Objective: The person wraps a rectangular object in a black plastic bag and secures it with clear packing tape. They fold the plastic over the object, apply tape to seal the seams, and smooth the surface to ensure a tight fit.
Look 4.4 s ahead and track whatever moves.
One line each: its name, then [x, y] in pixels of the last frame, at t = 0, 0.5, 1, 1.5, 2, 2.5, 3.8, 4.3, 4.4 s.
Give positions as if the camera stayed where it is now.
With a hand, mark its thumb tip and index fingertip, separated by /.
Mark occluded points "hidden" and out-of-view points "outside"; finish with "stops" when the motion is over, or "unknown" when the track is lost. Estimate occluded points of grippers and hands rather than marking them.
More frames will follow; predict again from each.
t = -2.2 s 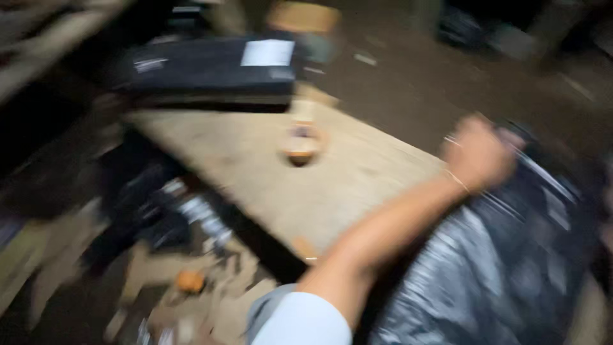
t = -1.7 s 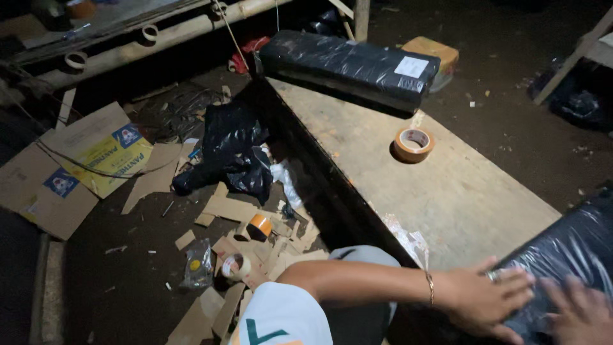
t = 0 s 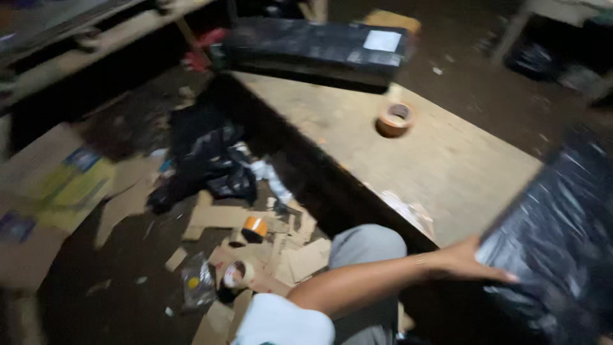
box wrapped in loose black plastic: [556, 244] [567, 242] [556, 244] [548, 251] [557, 270] [529, 294] [551, 269] [553, 261] [556, 258]
left hand: [517, 272]/[498, 228] [522, 284]/[502, 229] [590, 207]/[538, 171] [499, 211]/[482, 200] [444, 295]/[447, 277] [417, 260]/[417, 257] outside outside outside
right hand: [587, 277]/[603, 293] [534, 312]/[609, 317] [587, 224]/outside outside outside outside outside outside [550, 320]/outside

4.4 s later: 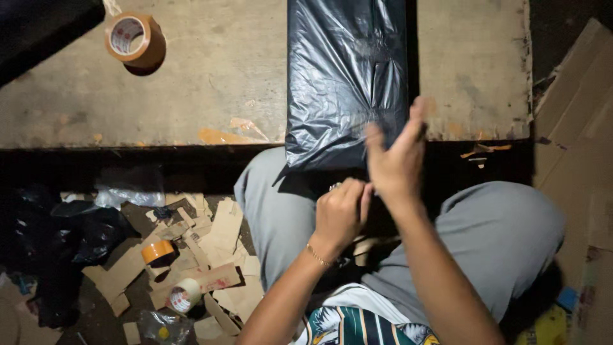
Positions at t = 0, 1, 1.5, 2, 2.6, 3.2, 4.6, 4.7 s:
box wrapped in loose black plastic: [347, 67] [346, 49] [351, 53] [345, 43] [347, 51] [346, 71] [347, 40] [346, 52]
left hand: [368, 189]/[359, 197] [336, 157]/[287, 118] [303, 164]/[293, 138] [292, 164]/[284, 140] [322, 14]/outside outside [292, 141]/[286, 124] [300, 155]/[294, 140]
right hand: [375, 126]/[428, 97] [351, 162]/[415, 111] [360, 161]/[413, 118] [379, 167]/[396, 145] [396, 11]/[385, 19] outside [402, 120]/[403, 106] [395, 144]/[399, 131]

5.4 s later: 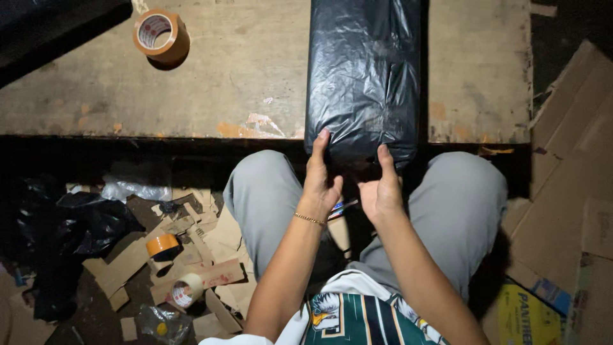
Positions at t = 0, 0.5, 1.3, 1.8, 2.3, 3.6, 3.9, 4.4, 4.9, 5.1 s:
box wrapped in loose black plastic: [364, 56] [365, 67] [365, 50] [364, 48] [366, 46] [369, 43] [369, 42] [365, 45] [365, 50] [365, 50]
left hand: [324, 133]/[339, 132] [298, 157]/[328, 142] [304, 154]/[327, 142] [303, 141]/[324, 138] [309, 134]/[334, 135] [345, 158]/[338, 145] [355, 154]/[350, 140] [352, 222]/[352, 219] [270, 166]/[287, 180] [285, 79]/[283, 77]
right hand: [383, 148]/[371, 140] [379, 162]/[365, 152] [352, 167]/[344, 164] [377, 154]/[360, 138] [379, 142]/[360, 133] [390, 126]/[370, 117] [389, 126]/[371, 116] [380, 145]/[367, 138] [387, 188]/[376, 199] [440, 74]/[430, 77]

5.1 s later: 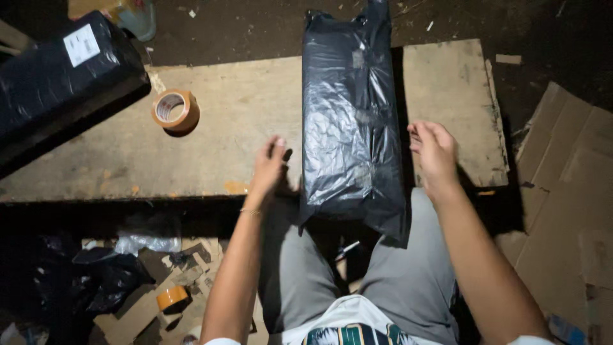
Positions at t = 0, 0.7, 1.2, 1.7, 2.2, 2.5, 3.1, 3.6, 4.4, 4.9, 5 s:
box wrapped in loose black plastic: [350, 117] [348, 121] [341, 84] [353, 62] [365, 59] [364, 57] [354, 54] [358, 44] [378, 49] [364, 58] [365, 67]
left hand: [284, 142]/[282, 137] [324, 115]/[327, 127] [312, 117]/[305, 94] [326, 112]/[281, 44] [337, 135]/[300, 77] [336, 131]/[295, 67] [314, 138]/[298, 73] [299, 5]/[291, 3] outside [275, 77]/outside [291, 87]/outside
right hand: [419, 131]/[412, 133] [376, 103]/[363, 113] [380, 115]/[374, 109] [386, 105]/[407, 53] [388, 135]/[418, 89] [393, 131]/[415, 83] [403, 112]/[422, 66] outside outside [454, 1]/outside [456, 9]/outside

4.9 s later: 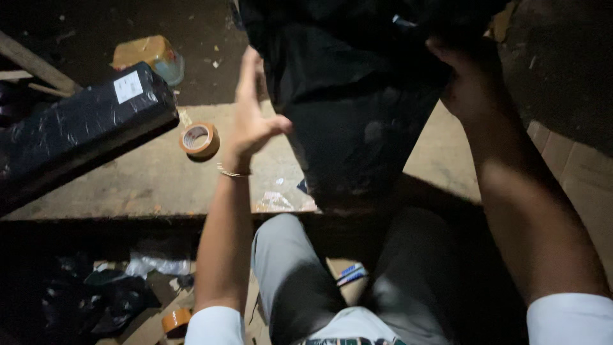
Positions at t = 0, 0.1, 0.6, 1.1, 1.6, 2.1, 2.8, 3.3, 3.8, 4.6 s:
left hand: [290, 112]/[253, 28] [301, 120]/[272, 46] [316, 97]/[285, 37] [314, 111]/[290, 51] [318, 66]/[277, 11] [314, 109]/[281, 39] [327, 140]/[269, 67] [317, 116]/[308, 74] [306, 108]/[305, 75] [315, 95]/[299, 58]
right hand: [422, 61]/[427, 28] [427, 67]/[431, 33] [425, 74]/[449, 16] [416, 102]/[450, 32] [406, 83]/[475, 7] [404, 83]/[463, 32] [396, 133]/[422, 50] [391, 130]/[436, 76] [401, 126]/[435, 57] [388, 108]/[416, 34]

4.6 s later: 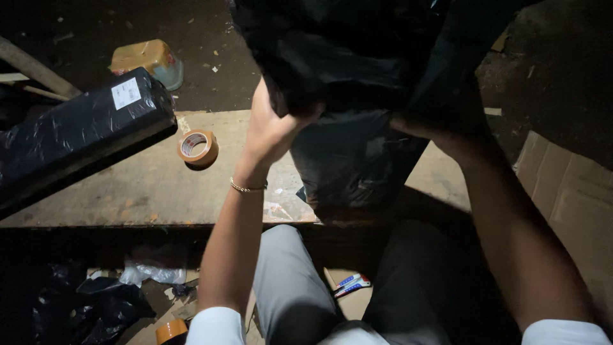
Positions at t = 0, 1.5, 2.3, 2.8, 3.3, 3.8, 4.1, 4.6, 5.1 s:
box wrapped in loose black plastic: [359, 110] [357, 107] [361, 91] [379, 99] [364, 104] [365, 100] [369, 102] [367, 100] [371, 95]
left hand: [318, 110]/[301, 72] [302, 82]/[287, 29] [280, 34]/[291, 35] [303, 48]/[301, 45] [311, 42]/[310, 35] [266, 9]/outside [284, 15]/outside [284, 159]/[257, 66] [319, 148]/[312, 59]
right hand: [392, 123]/[422, 48] [386, 71]/[424, 9] [293, 134]/[322, 112] [288, 90]/[305, 97] [197, 170]/[169, 122] [186, 3]/outside [240, 7]/outside [254, 14]/outside [276, 6]/outside

